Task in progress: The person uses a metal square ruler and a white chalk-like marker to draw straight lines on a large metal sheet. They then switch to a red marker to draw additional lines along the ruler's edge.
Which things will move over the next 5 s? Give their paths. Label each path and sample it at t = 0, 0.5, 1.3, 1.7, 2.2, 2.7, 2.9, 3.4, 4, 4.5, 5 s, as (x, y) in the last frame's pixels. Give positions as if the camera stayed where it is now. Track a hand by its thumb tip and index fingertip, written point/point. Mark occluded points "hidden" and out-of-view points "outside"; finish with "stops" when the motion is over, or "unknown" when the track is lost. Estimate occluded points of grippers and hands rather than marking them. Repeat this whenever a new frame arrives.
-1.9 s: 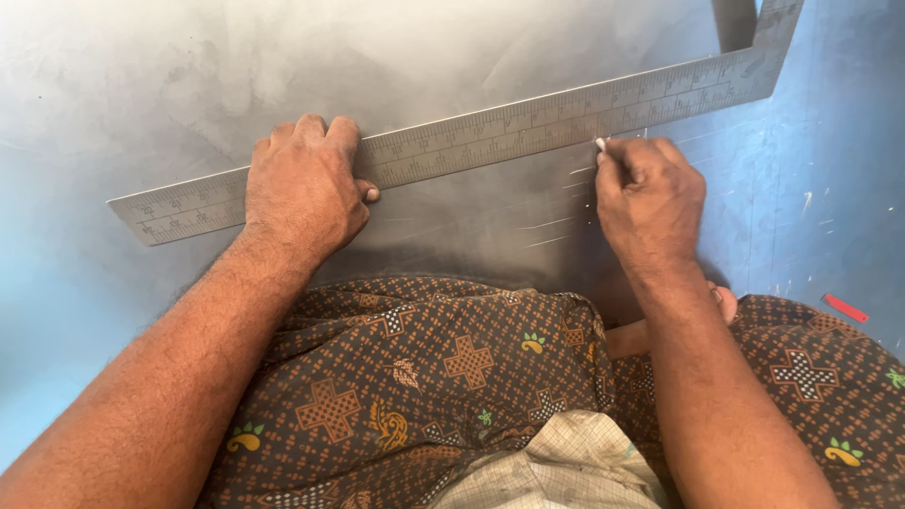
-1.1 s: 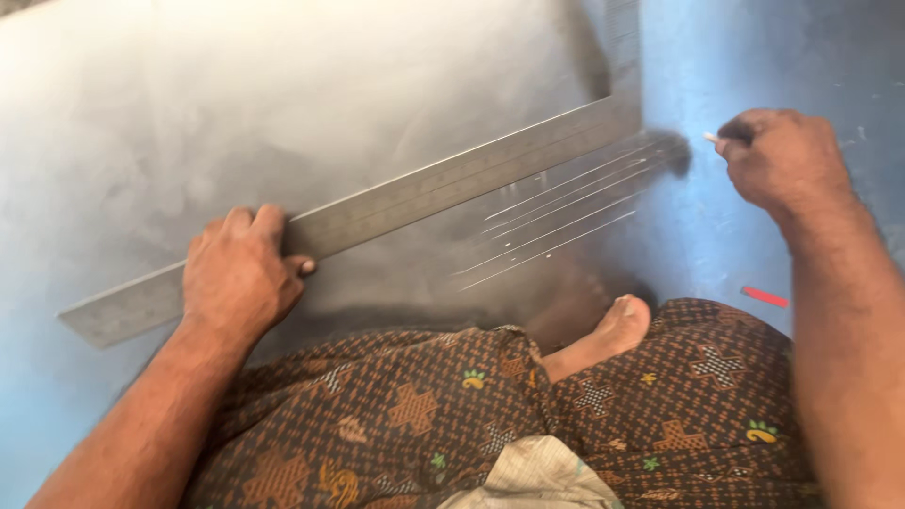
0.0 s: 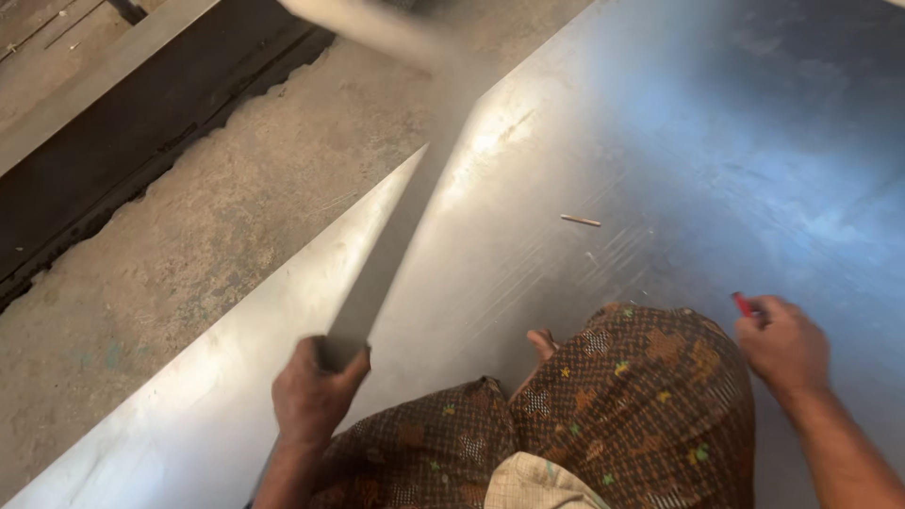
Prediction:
L-shaped metal square ruler: (406, 219) outside (450, 186) (451, 179) (450, 175) (448, 176) (446, 177) (443, 174) (449, 176) (466, 189) (461, 186)
flat red marker: (745, 308) (662, 285) (541, 251) (541, 252) (527, 228) (523, 221) (520, 223) (518, 232) (533, 246) (571, 280) (557, 271)
left hand: (371, 350)/(330, 343) outside (447, 173)/(424, 181) (448, 153)/(397, 140) (451, 155)/(402, 138) (451, 154)/(401, 138) (451, 153)/(402, 138) (444, 150)/(396, 135) (440, 145)/(394, 134) stops

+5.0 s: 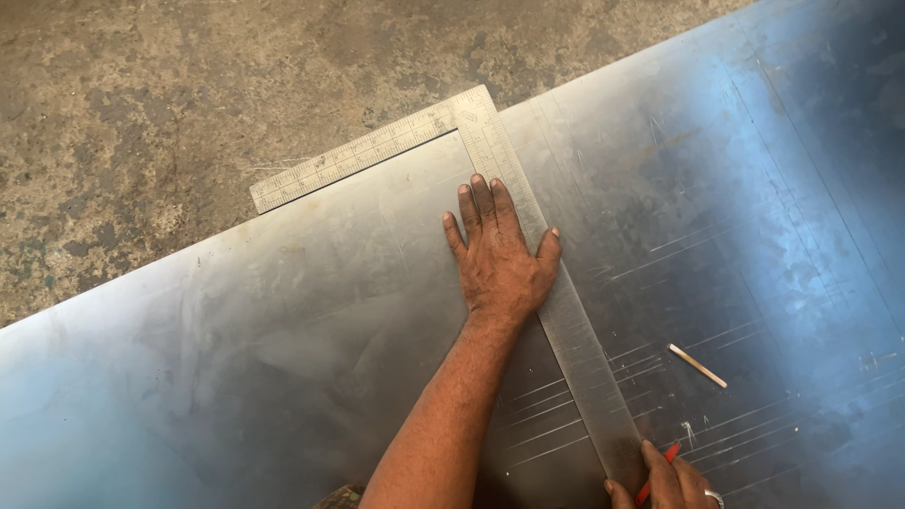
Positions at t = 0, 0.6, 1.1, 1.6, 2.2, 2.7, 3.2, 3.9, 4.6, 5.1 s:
L-shaped metal square ruler: (549, 277) (538, 253) (538, 259) (554, 305) (545, 267) (550, 253) (547, 250) (553, 253) (546, 252) (545, 236)
flat red marker: (660, 469) (658, 451) (660, 450) (675, 460) (558, 149) (519, 104) (569, 184) (647, 305) (605, 268) (580, 246)
left hand: (551, 233)/(489, 185) (546, 223)/(484, 174) (556, 228)/(488, 179) (557, 301)/(495, 189) (545, 275)/(495, 171) (528, 240)/(503, 169) (540, 246)/(495, 152) (546, 241)/(494, 140) (541, 245)/(496, 151) (542, 235)/(495, 157)
right hand: (609, 479)/(649, 444) (611, 472)/(646, 424) (615, 476)/(649, 428) (634, 478)/(657, 439) (555, 159)/(558, 141) (523, 115)/(524, 105) (539, 157)/(540, 158) (650, 319)/(646, 295) unknown

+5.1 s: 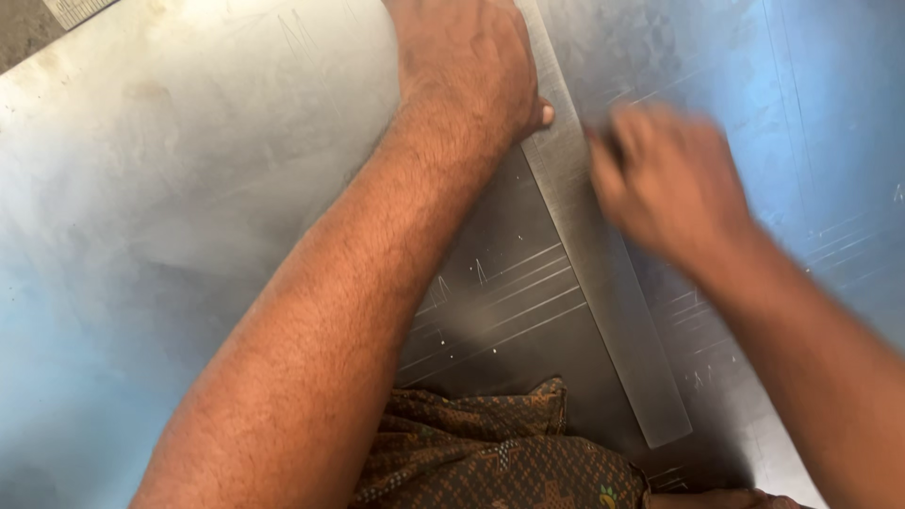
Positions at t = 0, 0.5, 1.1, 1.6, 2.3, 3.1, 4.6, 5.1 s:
L-shaped metal square ruler: (552, 127) (563, 135) (496, 160) (476, 166) (476, 176) (475, 188) (461, 167) (458, 198)
flat red marker: (597, 139) (652, 261) (615, 400) (611, 380) (597, 391) (595, 370) (575, 392) (567, 388)
left hand: (547, 126)/(479, 2) (563, 121)/outside (525, 140)/(398, 42) (506, 150)/(385, 78) (519, 157)/(382, 67) (512, 167)/(383, 66) (509, 162)/(387, 54) (502, 177)/(432, 80)
right hand: (597, 144)/(622, 154) (657, 273)/(657, 257) (573, 435)/(611, 374) (559, 436)/(606, 359) (559, 401)/(590, 348) (548, 387)/(579, 344) (534, 423)/(562, 366) (531, 421)/(559, 366)

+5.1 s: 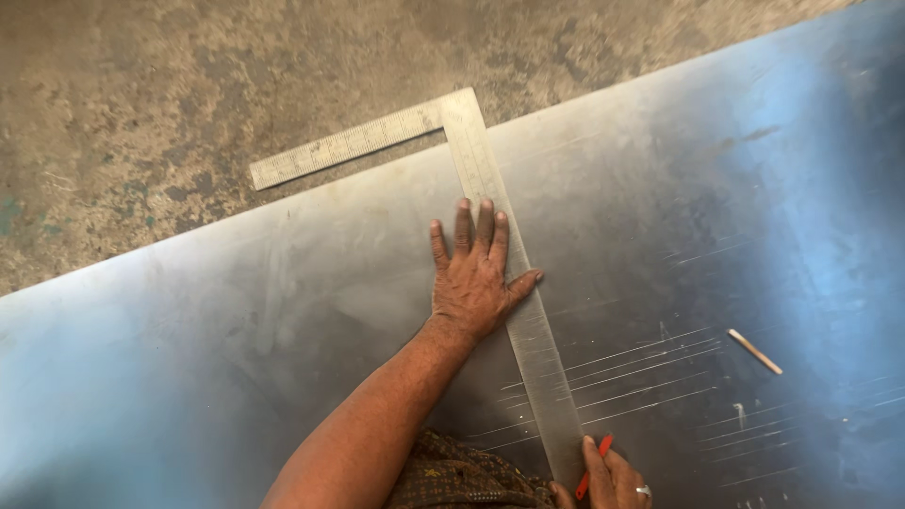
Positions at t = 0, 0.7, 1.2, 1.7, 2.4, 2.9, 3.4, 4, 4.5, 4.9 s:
L-shaped metal square ruler: (515, 283) (509, 282) (504, 234) (513, 245) (512, 233) (509, 229) (505, 243) (505, 249) stops
flat red marker: (594, 465) (589, 265) (490, 103) (508, 135) (534, 183) (562, 288) (592, 401) (582, 418) stops
left hand: (541, 275)/(499, 208) (526, 332)/(492, 206) (527, 295)/(496, 186) (530, 301)/(500, 186) (529, 299)/(502, 181) (533, 288)/(502, 168) (550, 255)/(484, 160) (522, 242)/(470, 173) (511, 244)/(470, 174) (524, 235)/(461, 175)
right hand: (557, 487)/(588, 441) (592, 284)/(603, 241) (503, 106)/(509, 114) (515, 167)/(532, 169) (539, 188)/(551, 192) (522, 188)/(535, 184) (588, 427)/(591, 394) (536, 453)/(573, 396) (529, 463)/(566, 402) (536, 461)/(571, 400)

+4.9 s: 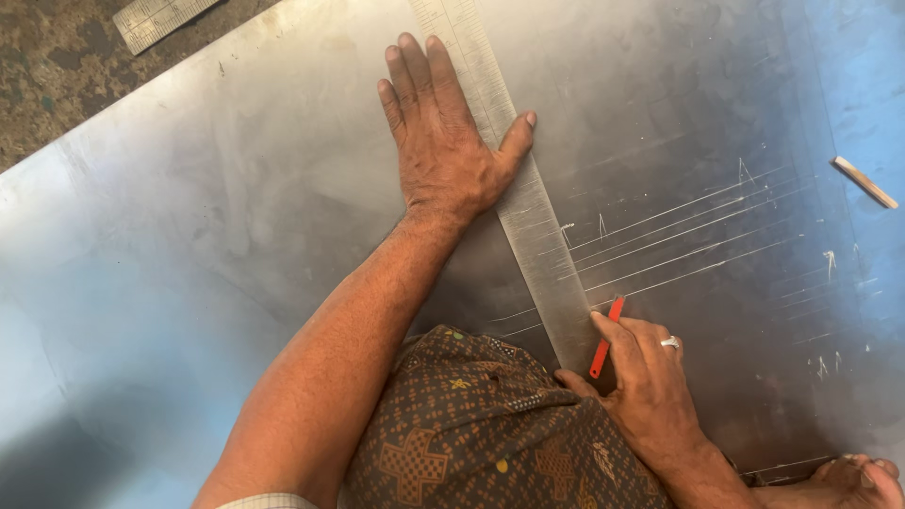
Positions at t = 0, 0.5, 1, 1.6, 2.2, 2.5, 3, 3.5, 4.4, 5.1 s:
L-shaped metal square ruler: (502, 148) (494, 140) (486, 131) (487, 130) (488, 132) (486, 132) (484, 124) (482, 115) (466, 129) (473, 103)
flat red marker: (607, 338) (603, 346) (603, 343) (602, 342) (600, 337) (598, 340) (599, 338) (602, 336) (538, 58) (565, 189)
left hand: (523, 122)/(427, 45) (521, 131)/(432, 47) (510, 132)/(424, 45) (513, 128)/(422, 30) (511, 128)/(424, 36) (511, 129)/(423, 36) (503, 128)/(418, 37) (506, 129)/(418, 46) (488, 193)/(423, 55) (496, 180)/(436, 54)
right hand: (561, 385)/(597, 317) (564, 382)/(594, 318) (556, 382)/(595, 320) (562, 385)/(595, 318) (559, 388)/(592, 314) (561, 390)/(591, 318) (559, 379)/(592, 315) (560, 377)/(596, 317) (545, 80)/(553, 15) outside

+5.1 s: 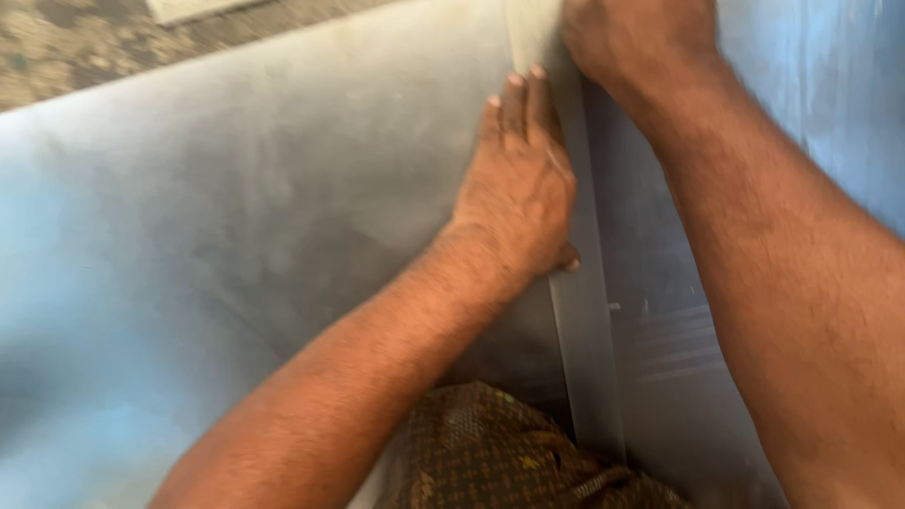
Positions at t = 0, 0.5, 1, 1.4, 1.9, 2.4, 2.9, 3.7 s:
L-shaped metal square ruler: (566, 184) (583, 197) (590, 194) (591, 191) (573, 184) (574, 182) (567, 174) (563, 173)
flat red marker: (638, 293) (627, 367) (633, 369) (651, 383) (619, 413) (627, 413) (620, 422) (617, 422)
left hand: (568, 265)/(539, 123) (586, 266)/(561, 92) (589, 266)/(564, 91) (625, 202)/(558, 82) (595, 187)/(558, 70) (599, 189)/(559, 71) (593, 201)/(549, 74) (589, 205)/(542, 75)
right hand: (594, 2)/(599, 12) (621, 369)/(644, 387) (637, 390)/(652, 401) (608, 410)/(645, 379) (556, 441)/(619, 379) (570, 434)/(627, 380) (566, 441)/(622, 382) (564, 444)/(616, 381)

